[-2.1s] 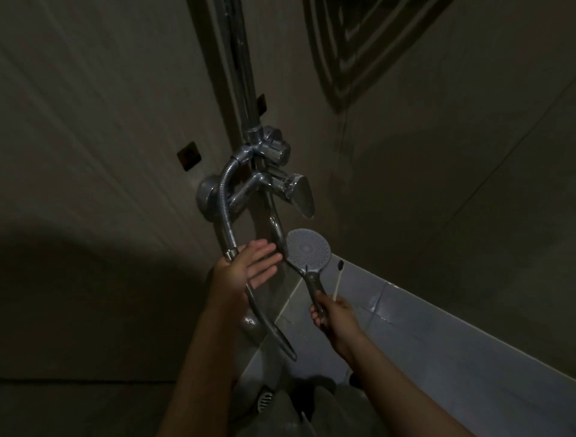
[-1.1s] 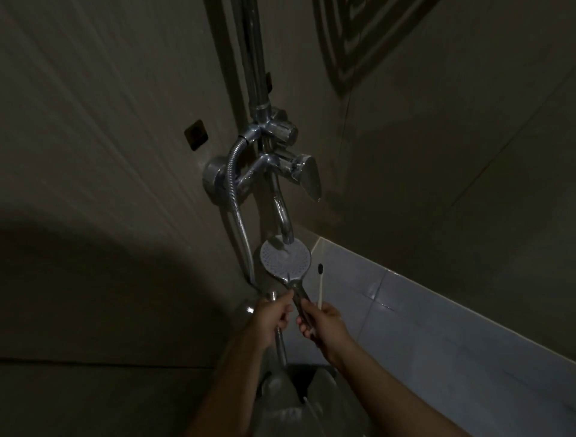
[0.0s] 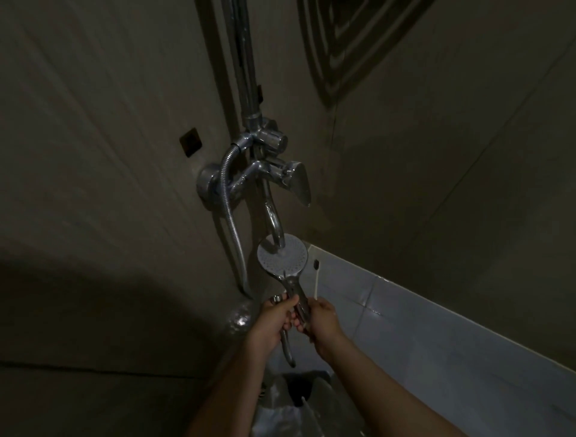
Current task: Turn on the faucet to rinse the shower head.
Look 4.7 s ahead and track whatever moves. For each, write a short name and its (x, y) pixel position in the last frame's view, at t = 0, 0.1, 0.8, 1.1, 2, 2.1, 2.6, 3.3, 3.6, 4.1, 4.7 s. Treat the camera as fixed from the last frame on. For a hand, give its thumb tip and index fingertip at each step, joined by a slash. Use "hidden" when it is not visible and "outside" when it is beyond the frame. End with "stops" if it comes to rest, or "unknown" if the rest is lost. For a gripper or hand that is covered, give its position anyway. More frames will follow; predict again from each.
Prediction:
round chrome shower head: (286, 269) (281, 269) (281, 291) (290, 291) (291, 272) (294, 276) (293, 281) (301, 281) (292, 277) (285, 278) (281, 269)
white toothbrush with dark bristles: (316, 286) (312, 284) (316, 306) (325, 307) (307, 283) (301, 286) (304, 265) (309, 251) (300, 270) (313, 266) (309, 282)
left hand: (299, 299)/(298, 305) (295, 299)/(295, 304) (306, 322)/(303, 332) (312, 324)/(310, 328) (302, 305)/(302, 303) (303, 309)/(304, 307) (301, 316)/(303, 316) (304, 315)/(305, 312) (300, 309)/(303, 309) (294, 309)/(296, 312) (291, 300)/(294, 301)
right hand: (308, 302)/(297, 307) (306, 301)/(294, 306) (314, 322)/(307, 333) (322, 323)/(314, 334) (320, 299)/(311, 304) (316, 300)/(312, 302) (318, 273)/(313, 275) (317, 262)/(316, 262) (318, 281)/(314, 281) (329, 277)/(326, 278) (328, 292)/(324, 293)

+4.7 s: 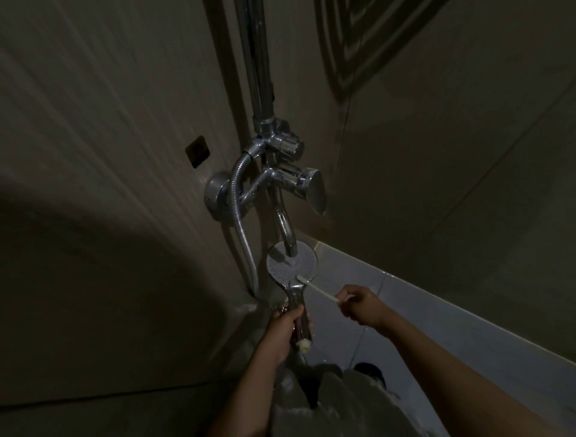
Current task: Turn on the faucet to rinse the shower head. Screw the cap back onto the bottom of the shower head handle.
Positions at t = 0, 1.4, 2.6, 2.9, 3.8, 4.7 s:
round chrome shower head: (292, 277) (307, 283) (295, 275) (295, 274) (299, 274) (485, 221)
white toothbrush with dark bristles: (322, 292) (358, 193) (352, 193) (352, 193) (350, 196) outside
metal shower hose with end nut: (254, 284) (253, 285) (253, 283) (254, 282) (253, 282) (270, 280)
left hand: (303, 310)/(307, 312) (312, 318)/(314, 314) (302, 311)/(304, 305) (302, 309)/(304, 305) (305, 309)/(307, 305) (465, 275)/(474, 263)
right hand: (343, 303)/(338, 304) (353, 212)/(339, 211) (348, 207)/(336, 206) (346, 205)/(334, 205) (346, 210)/(334, 211) (575, 297)/(570, 287)

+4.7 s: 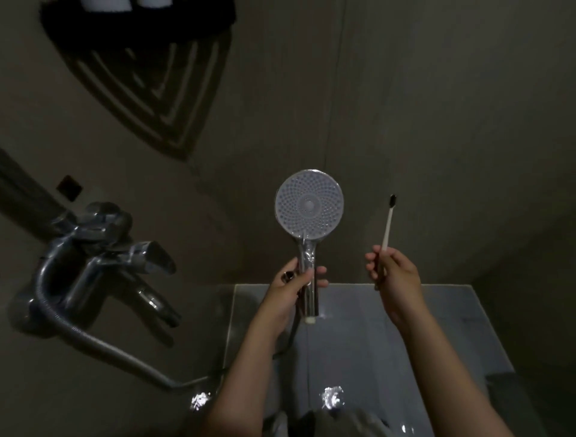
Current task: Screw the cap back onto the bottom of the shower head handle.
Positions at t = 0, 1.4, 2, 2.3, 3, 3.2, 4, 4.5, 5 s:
round chrome shower head: (309, 223) outside outside outside outside outside outside outside outside
white toothbrush with dark bristles: (386, 236) outside outside outside outside outside outside outside outside
metal shower hose with end nut: (140, 368) outside outside outside outside outside outside outside outside
left hand: (313, 271)/(317, 258) outside outside outside outside outside outside outside outside
right hand: (379, 253)/(372, 248) outside outside outside outside outside outside outside outside

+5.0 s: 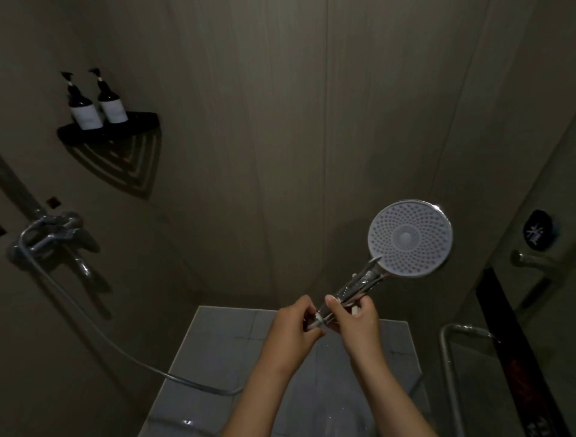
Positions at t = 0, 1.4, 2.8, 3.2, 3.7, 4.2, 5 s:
round chrome shower head: (393, 250) (385, 254) (402, 254) (398, 252) (402, 252) (403, 252) (408, 252)
white toothbrush with dark bristles: (355, 309) (353, 318) (362, 313) (354, 277) (346, 278) (343, 278) (348, 275)
metal shower hose with end nut: (128, 356) (121, 355) (125, 351) (122, 358) (120, 366) (117, 354) (120, 359)
left hand: (325, 330)/(313, 321) (313, 330)/(313, 330) (321, 326)/(322, 328) (317, 329)/(320, 332) (313, 327)/(311, 328) (302, 318)/(315, 338) (312, 323)/(308, 324)

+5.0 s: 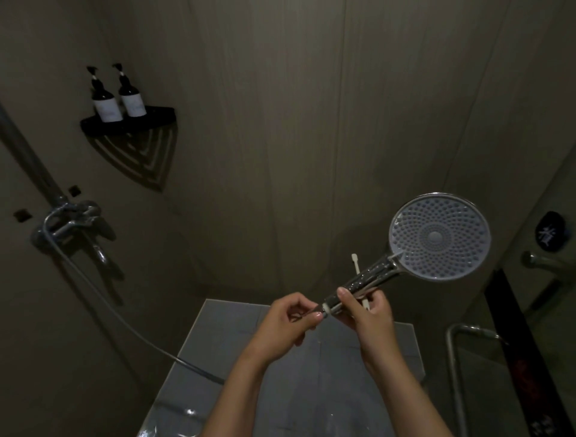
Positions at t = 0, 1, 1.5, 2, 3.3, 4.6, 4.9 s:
round chrome shower head: (418, 248) (430, 256) (421, 256) (421, 257) (416, 255) (421, 256) (424, 251)
metal shower hose with end nut: (140, 336) (137, 344) (139, 335) (135, 350) (134, 348) (135, 340) (136, 333)

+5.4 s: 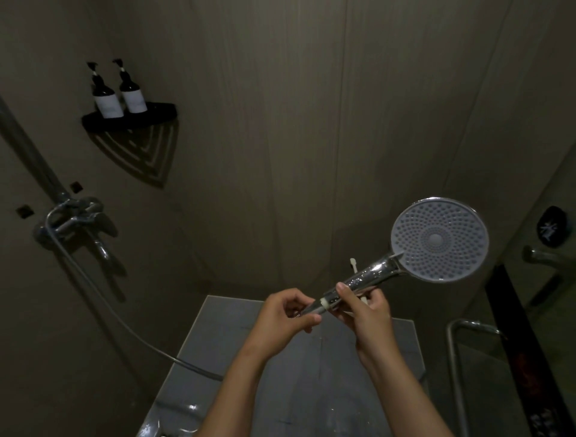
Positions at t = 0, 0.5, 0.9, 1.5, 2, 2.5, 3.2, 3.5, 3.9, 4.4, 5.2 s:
round chrome shower head: (418, 250) (424, 250) (421, 249) (422, 249) (428, 244) (413, 240) (411, 241) (407, 243) (410, 246) stops
white toothbrush with dark bristles: (355, 268) (364, 268) (364, 267) (359, 267) (364, 261) (358, 262) (359, 264) stops
left hand: (321, 320)/(314, 311) (323, 309)/(319, 303) (325, 305)/(322, 301) (326, 311)/(321, 304) (326, 310)/(319, 310) (326, 305)/(324, 314) (321, 307)/(318, 308) (323, 321)/(314, 307) (320, 307)/(319, 306) (327, 308)/(326, 296) (331, 316)/(322, 280)
right hand: (338, 285)/(346, 284) (343, 282)/(352, 278) (342, 282)/(351, 280) (342, 279)/(351, 271) (341, 278)/(351, 278) (334, 283)/(343, 281) stops

